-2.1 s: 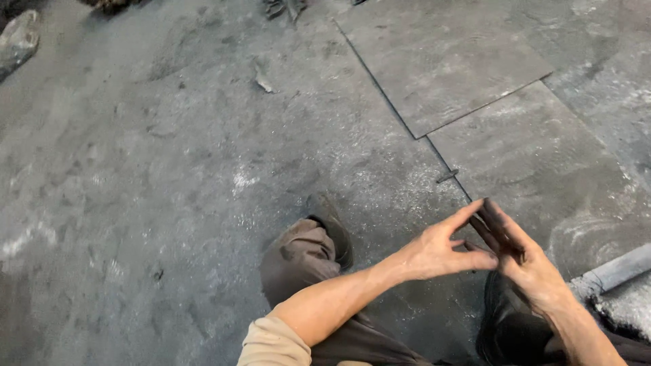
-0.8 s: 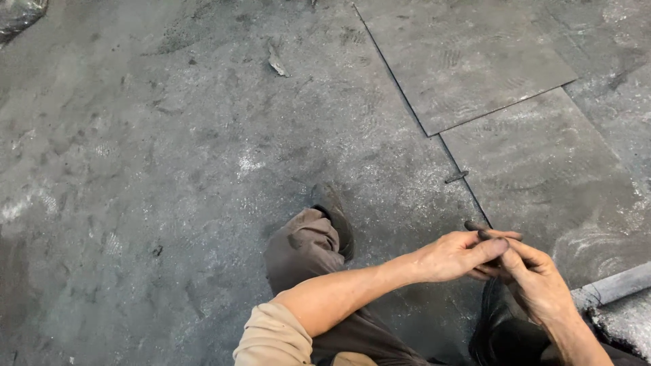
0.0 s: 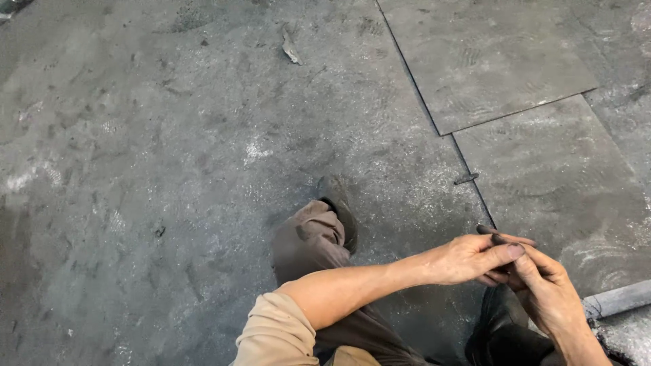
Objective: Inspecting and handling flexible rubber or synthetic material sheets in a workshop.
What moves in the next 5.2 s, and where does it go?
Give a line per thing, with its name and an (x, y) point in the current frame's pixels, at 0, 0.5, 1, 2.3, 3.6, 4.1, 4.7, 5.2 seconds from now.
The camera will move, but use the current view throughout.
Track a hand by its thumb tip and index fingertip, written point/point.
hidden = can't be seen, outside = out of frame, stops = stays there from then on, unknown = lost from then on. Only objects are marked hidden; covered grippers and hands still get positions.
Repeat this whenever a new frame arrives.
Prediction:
left hand: (514, 249)/(530, 247) (527, 266)/(513, 209) (513, 285)/(514, 208) (510, 285)/(508, 206) (509, 282)/(505, 209) stops
right hand: (520, 254)/(498, 242) (527, 263)/(532, 213) (518, 269)/(523, 208) (509, 264)/(521, 205) (512, 271)/(517, 212) stops

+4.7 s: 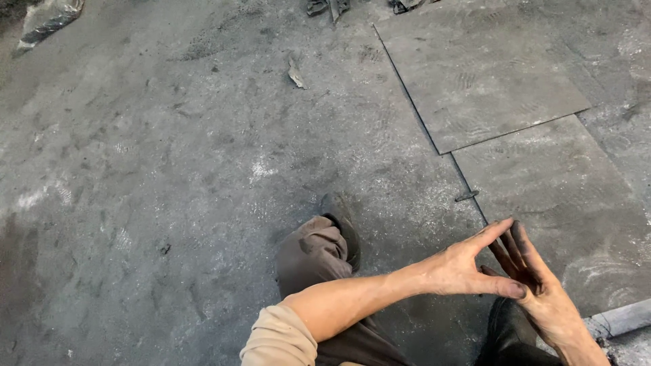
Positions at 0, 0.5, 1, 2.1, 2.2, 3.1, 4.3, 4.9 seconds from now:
left hand: (510, 292)/(507, 223) (512, 292)/(509, 224) (509, 264)/(511, 231) (527, 296)/(512, 226) (529, 307)/(512, 224) (515, 316)/(506, 227) (491, 265)/(495, 238) (492, 262)/(488, 230)
right hand: (515, 288)/(518, 228) (517, 287)/(519, 228) (516, 268)/(517, 237) (524, 296)/(525, 229) (534, 306)/(526, 229) (523, 321)/(520, 233) (522, 279)/(509, 254) (517, 290)/(507, 245)

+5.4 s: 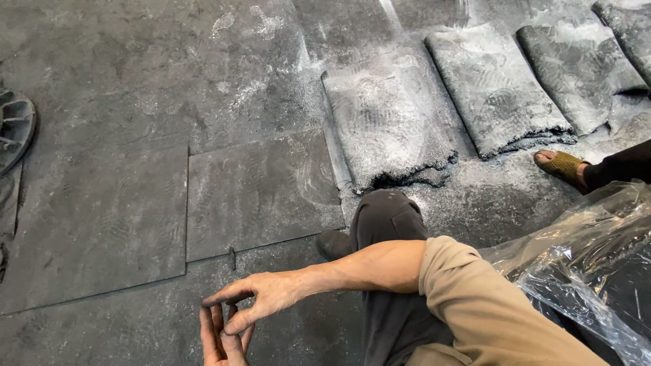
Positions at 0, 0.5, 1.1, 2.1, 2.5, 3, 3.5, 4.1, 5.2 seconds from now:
left hand: (222, 326)/(202, 309) (222, 329)/(202, 310) (210, 332)/(209, 307) (215, 330)/(220, 307) (218, 331)/(188, 317) (223, 336)/(198, 312) (224, 334)/(199, 310) (224, 336)/(199, 310) (227, 340)/(198, 316)
right hand: (234, 329)/(207, 307) (233, 329)/(209, 305) (227, 330)/(209, 331) (230, 332)/(209, 327) (233, 335)/(204, 303) (236, 337)/(206, 310) (238, 338)/(207, 310) (238, 340)/(206, 311) (237, 350)/(203, 317)

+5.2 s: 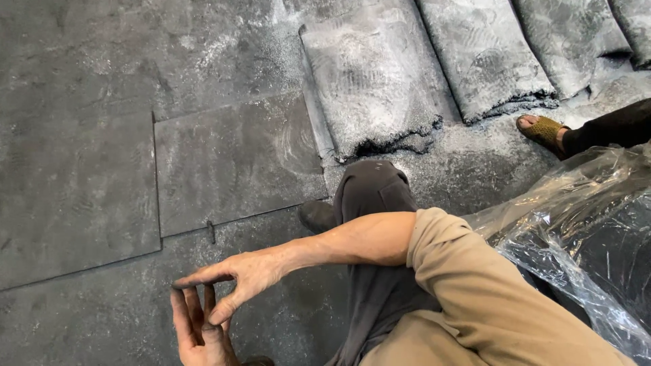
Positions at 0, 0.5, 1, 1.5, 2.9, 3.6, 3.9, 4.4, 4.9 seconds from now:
left hand: (207, 312)/(174, 288) (205, 311)/(175, 287) (204, 309)/(173, 287) (207, 307)/(174, 286) (200, 326)/(158, 303) (195, 336)/(160, 301) (201, 324)/(160, 301) (197, 314)/(167, 296) (191, 311)/(172, 286)
right hand: (219, 321)/(180, 289) (221, 316)/(182, 284) (219, 315)/(182, 285) (220, 316)/(182, 286) (207, 331)/(156, 297) (208, 323)/(171, 290) (208, 322)/(171, 290) (207, 292)/(215, 290) (219, 326)/(176, 310)

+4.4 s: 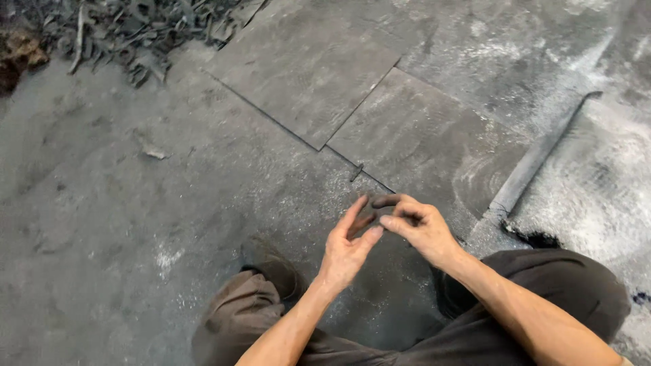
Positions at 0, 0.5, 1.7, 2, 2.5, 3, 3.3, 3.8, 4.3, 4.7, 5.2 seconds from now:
left hand: (379, 230)/(365, 197) (378, 225)/(371, 194) (386, 226)/(371, 186) (403, 248)/(382, 188) (398, 250)/(402, 208) (402, 245)/(380, 189) (381, 220)/(373, 188) (412, 223)/(391, 181) (420, 216)/(399, 184) (436, 222)/(425, 212) (160, 223)/(148, 219)
right hand: (388, 222)/(390, 226) (378, 252)/(366, 213) (393, 225)/(386, 192) (383, 250)/(383, 184) (386, 256)/(379, 239) (396, 231)/(390, 209) (394, 233)/(383, 200) (403, 232)/(393, 197) (413, 227)/(408, 196) (401, 222)/(399, 201) (390, 266)/(375, 244)

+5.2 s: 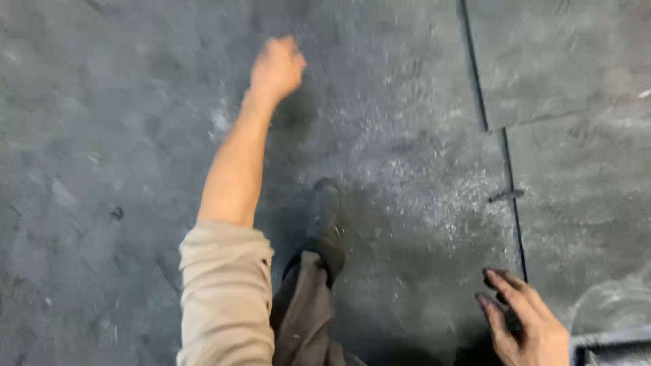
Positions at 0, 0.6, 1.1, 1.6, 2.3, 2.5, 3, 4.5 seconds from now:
thin gray rubber scrap: hidden outside outside (469, 22) (477, 234) (479, 243) (450, 170) hidden
left hand: (301, 60)/(294, 45) (262, 6)/outside (359, 28)/(354, 9) (428, 69)/(433, 64) (406, 183)/(425, 187) (418, 205)/(421, 203) (427, 138)/(427, 141) (435, 230)/(450, 230)
right hand: (481, 301)/(489, 274) (485, 294)/(494, 280) (467, 272)/(476, 255) (501, 248)/(519, 225) (458, 224)/(458, 214) (453, 223)/(450, 213) (446, 231)/(442, 234) (444, 247)/(438, 240)

